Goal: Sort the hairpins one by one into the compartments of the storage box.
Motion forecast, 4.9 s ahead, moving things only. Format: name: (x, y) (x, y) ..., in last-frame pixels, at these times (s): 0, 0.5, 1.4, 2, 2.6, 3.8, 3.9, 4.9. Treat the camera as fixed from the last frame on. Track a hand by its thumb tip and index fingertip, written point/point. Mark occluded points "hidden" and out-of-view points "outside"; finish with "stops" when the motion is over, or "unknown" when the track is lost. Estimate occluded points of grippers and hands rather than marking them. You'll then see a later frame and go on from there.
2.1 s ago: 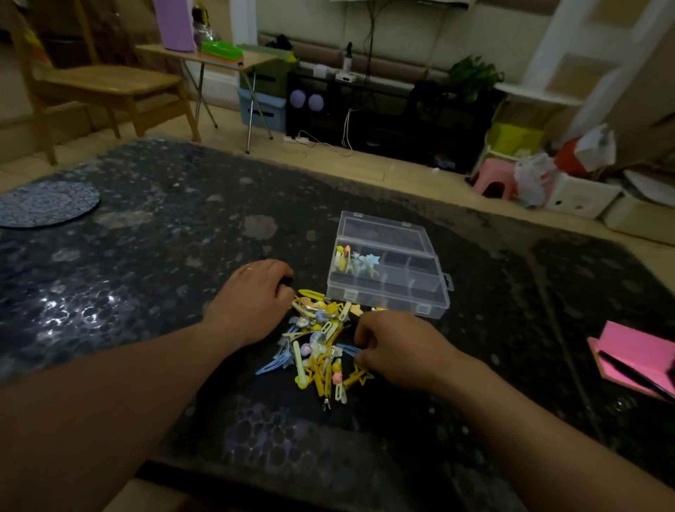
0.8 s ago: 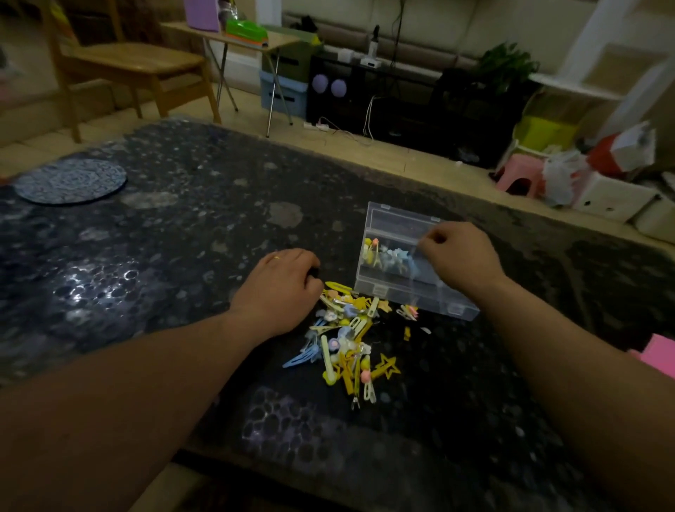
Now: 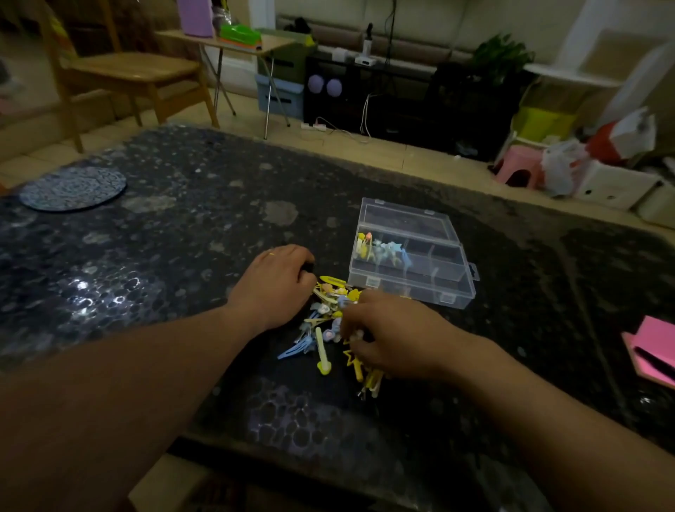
white bow hair clip: hidden hidden (371, 358) (371, 358) (371, 358) (371, 358) (371, 358) (429, 231)
right hand: (351, 337)/(341, 331) (343, 323)/(337, 306) (408, 237)/(415, 255) (375, 335)/(366, 326) (384, 348)/(381, 340) (399, 261)/(397, 255) (382, 309)/(375, 301) (437, 236)/(435, 242)

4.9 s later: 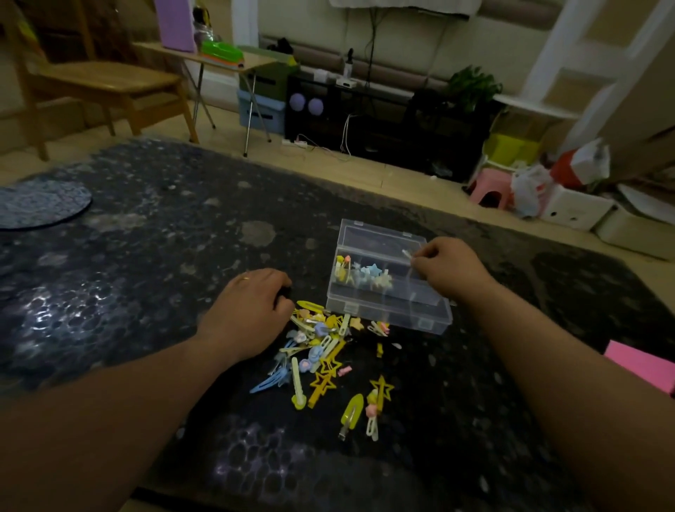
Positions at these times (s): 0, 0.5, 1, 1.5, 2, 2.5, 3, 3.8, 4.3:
white bow hair clip: (408, 255) (396, 278) (399, 284) stops
yellow hollow star hairpin: (381, 389) (381, 389) (381, 389) (381, 389) (381, 389) (381, 389) (382, 387) (422, 264) (408, 283)
right hand: (416, 261)/(414, 267) (398, 277)/(411, 279) (355, 334)/(351, 328) (341, 364)/(348, 365) (400, 261)/(405, 270) (404, 269)/(409, 284) (380, 403)/(362, 379) (422, 264)/(426, 268) (415, 275)/(414, 280)

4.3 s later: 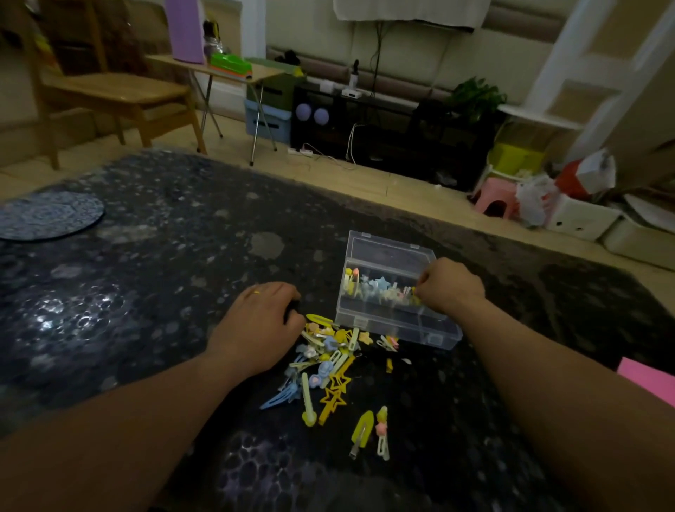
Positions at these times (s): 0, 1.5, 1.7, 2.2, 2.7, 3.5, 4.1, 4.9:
yellow oval hair clip: (362, 431) (431, 288) (425, 290) (419, 300) stops
white hairpin with colored beads: (382, 433) (382, 433) (382, 433) (382, 433) (382, 433) (397, 415) (427, 269) (429, 303)
right hand: (423, 287)/(422, 292) (430, 278)/(435, 273) (428, 280)/(430, 280) (424, 287)/(424, 291) (436, 299)/(435, 296) (398, 421)/(403, 409) (430, 275)/(436, 285) (395, 327)/(393, 329)

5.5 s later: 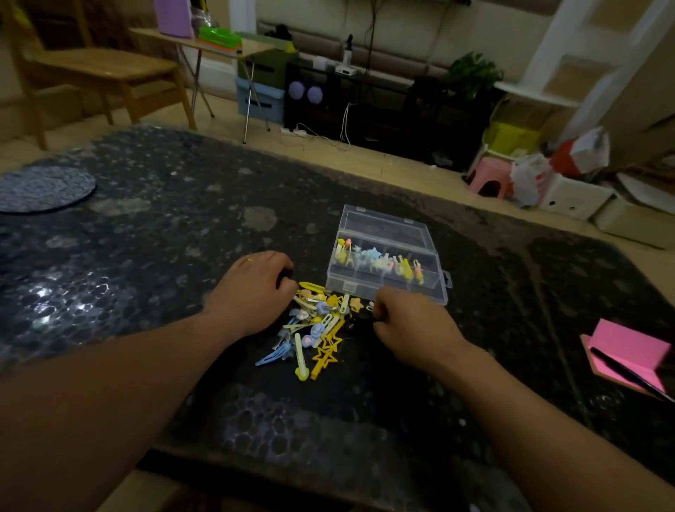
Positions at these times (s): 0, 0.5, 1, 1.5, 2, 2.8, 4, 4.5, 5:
small yellow hair clip: (404, 280) (424, 242) (425, 252) (426, 263) (427, 274) (427, 274) hidden hidden hidden
white hairpin with pale blue ornament: hidden hidden hidden hidden hidden hidden (363, 283) (387, 276) (406, 270)
right hand: (379, 320)/(379, 318) (424, 250)/(425, 252) (423, 264)/(437, 264) (379, 268)/(387, 280) (313, 334)/(312, 320) (319, 317)/(319, 319) (364, 284)/(355, 281) (424, 256)/(425, 256) (426, 256)/(427, 258)

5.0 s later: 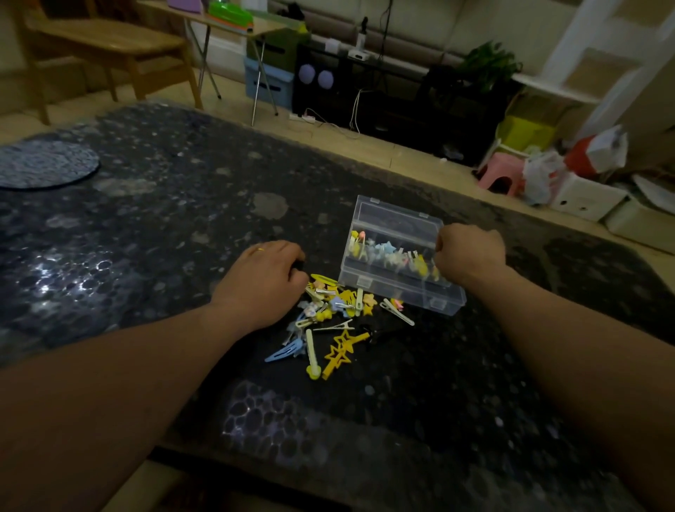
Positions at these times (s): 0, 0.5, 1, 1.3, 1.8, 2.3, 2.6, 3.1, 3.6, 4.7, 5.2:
white hairpin with pale blue ornament: (424, 266) (438, 262) (444, 263) stops
small yellow star clip: (368, 301) (368, 301) (368, 301) (368, 301) (368, 301) (368, 301) (368, 301) (368, 301) (368, 301) (386, 273) (433, 250)
right hand: (443, 252)/(444, 255) (440, 240)/(443, 247) (393, 304)/(389, 302) (364, 302)/(367, 301) (372, 302)/(371, 308) (383, 292)/(374, 290) (453, 239)/(453, 237) (439, 254)/(440, 262) (413, 290)/(409, 292) (386, 269)/(394, 283) (438, 246)/(442, 259)

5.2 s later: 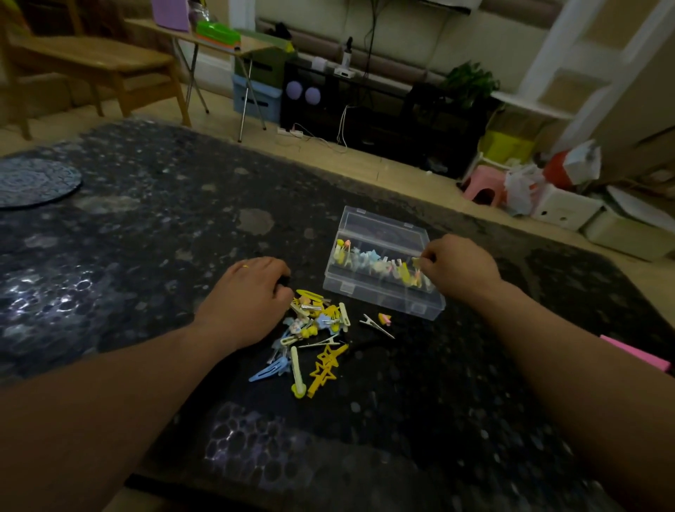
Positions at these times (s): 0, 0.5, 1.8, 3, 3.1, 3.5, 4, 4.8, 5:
small yellow star clip: (418, 263) (414, 278) (414, 278) hidden hidden hidden hidden hidden hidden
hairpin with blue flower: (324, 321) (324, 321) (324, 321) (323, 322) (323, 323) (323, 322) (397, 242) (396, 265) (399, 267)
right hand: (422, 259)/(426, 272) (422, 257)/(421, 265) (426, 256)/(423, 263) (318, 322)/(325, 315) (318, 322)/(329, 318) (320, 321)/(327, 315) (395, 239)/(398, 235) (402, 258)/(397, 264) (398, 253)/(398, 265)

